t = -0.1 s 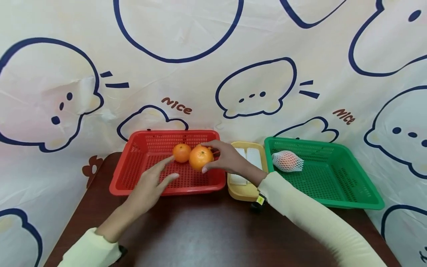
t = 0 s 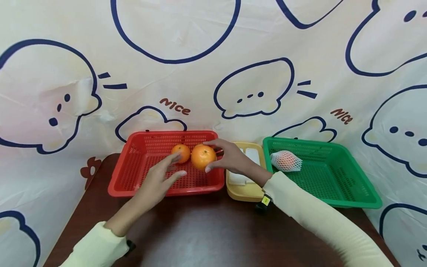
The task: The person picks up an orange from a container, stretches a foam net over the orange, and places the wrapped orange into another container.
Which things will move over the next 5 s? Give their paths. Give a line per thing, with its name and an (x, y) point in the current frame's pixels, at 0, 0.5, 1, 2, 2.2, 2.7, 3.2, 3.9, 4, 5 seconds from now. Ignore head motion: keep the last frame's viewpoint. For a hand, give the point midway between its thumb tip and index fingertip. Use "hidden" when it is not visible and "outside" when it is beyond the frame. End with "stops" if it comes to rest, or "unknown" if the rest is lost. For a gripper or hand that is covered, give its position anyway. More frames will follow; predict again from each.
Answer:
orange: (204, 157) (221, 162) (234, 169) (241, 200) (242, 206) (241, 215) (240, 217) stops
left hand: (181, 163) (215, 159) (228, 167) (236, 198) (237, 204) (236, 214) (236, 217) stops
right hand: (198, 156) (217, 158) (230, 163) (239, 195) (240, 201) (238, 212) (237, 214) (238, 219) (238, 218) (235, 151)

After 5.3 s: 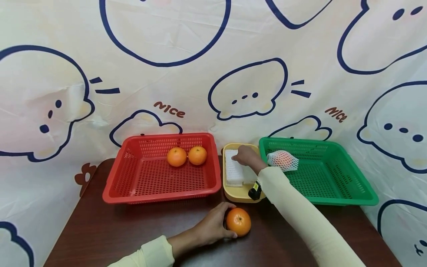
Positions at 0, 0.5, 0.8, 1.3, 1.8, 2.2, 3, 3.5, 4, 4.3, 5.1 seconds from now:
white foam net sleeve: (234, 166) (232, 165) (232, 164) (235, 155) (234, 158) (233, 174) (235, 188) (233, 193) (231, 194) (231, 191) (232, 195)
left hand: (232, 222) (233, 221) (232, 221) (232, 222) (232, 222) (231, 221) (222, 194) (223, 188) (221, 184) (222, 180) (227, 185)
right hand: (231, 159) (230, 158) (229, 157) (233, 148) (233, 150) (233, 167) (234, 183) (232, 186) (230, 188) (232, 183) (228, 197)

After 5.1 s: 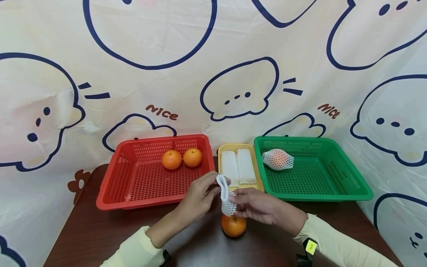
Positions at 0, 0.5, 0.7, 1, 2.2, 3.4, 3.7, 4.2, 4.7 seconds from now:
white foam net sleeve: (226, 197) (224, 191) (222, 192) (225, 191) (227, 192) (234, 222) stops
left hand: (221, 186) (218, 183) (220, 187) (222, 187) (207, 182) (217, 209) (217, 211) (217, 210) (216, 213)
right hand: (223, 198) (223, 190) (224, 188) (223, 188) (227, 183) (238, 208) stops

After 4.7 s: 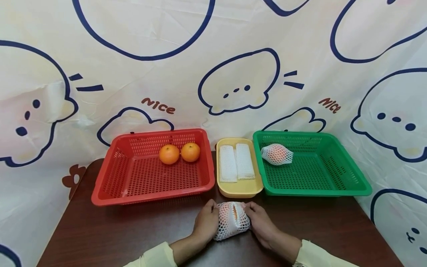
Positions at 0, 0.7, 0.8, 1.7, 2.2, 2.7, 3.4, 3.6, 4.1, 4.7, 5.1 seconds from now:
orange: (232, 219) (231, 213) (230, 213) (231, 210) (231, 209) (226, 207) (230, 202) (231, 201) (238, 188) (237, 189) (250, 179)
white foam net sleeve: (232, 220) (230, 214) (230, 214) (231, 212) (230, 211) (226, 210) (230, 205) (231, 205) (237, 193) (237, 193) (250, 182)
left hand: (213, 209) (212, 202) (212, 202) (214, 200) stops
right hand: (237, 207) (236, 202) (235, 203) (234, 200) (232, 200) (233, 205) (227, 199) (228, 198) (235, 184) (234, 184) (248, 176)

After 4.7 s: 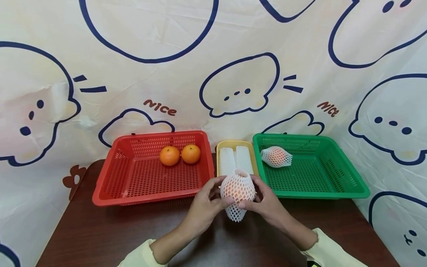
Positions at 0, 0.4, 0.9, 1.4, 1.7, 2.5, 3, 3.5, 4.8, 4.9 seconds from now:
orange: (238, 190) (250, 180) (298, 138) (306, 149) (306, 154) stops
white foam net sleeve: (238, 194) (250, 183) (296, 138) (305, 149) (305, 154) (303, 157) (303, 157) (308, 158) stops
left hand: (228, 187) (234, 184) (266, 195) (276, 191) (276, 193) (275, 192) (276, 192) (263, 193) (114, 198) (114, 198)
right hand: (235, 185) (248, 177) (292, 139) (301, 149) (301, 154) (299, 157) (300, 157) (291, 145) unknown

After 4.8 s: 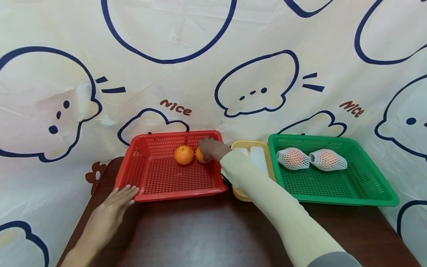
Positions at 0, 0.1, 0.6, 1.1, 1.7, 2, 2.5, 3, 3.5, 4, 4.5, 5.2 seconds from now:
orange: (204, 154) (203, 154) (202, 155) (199, 154) (202, 151) (210, 161) (227, 176) (241, 201) (245, 221) (245, 226) stops
left hand: (131, 195) (131, 195) (130, 195) (131, 195) (143, 186) (174, 173) (221, 175) (237, 200) (240, 218) (240, 222) stops

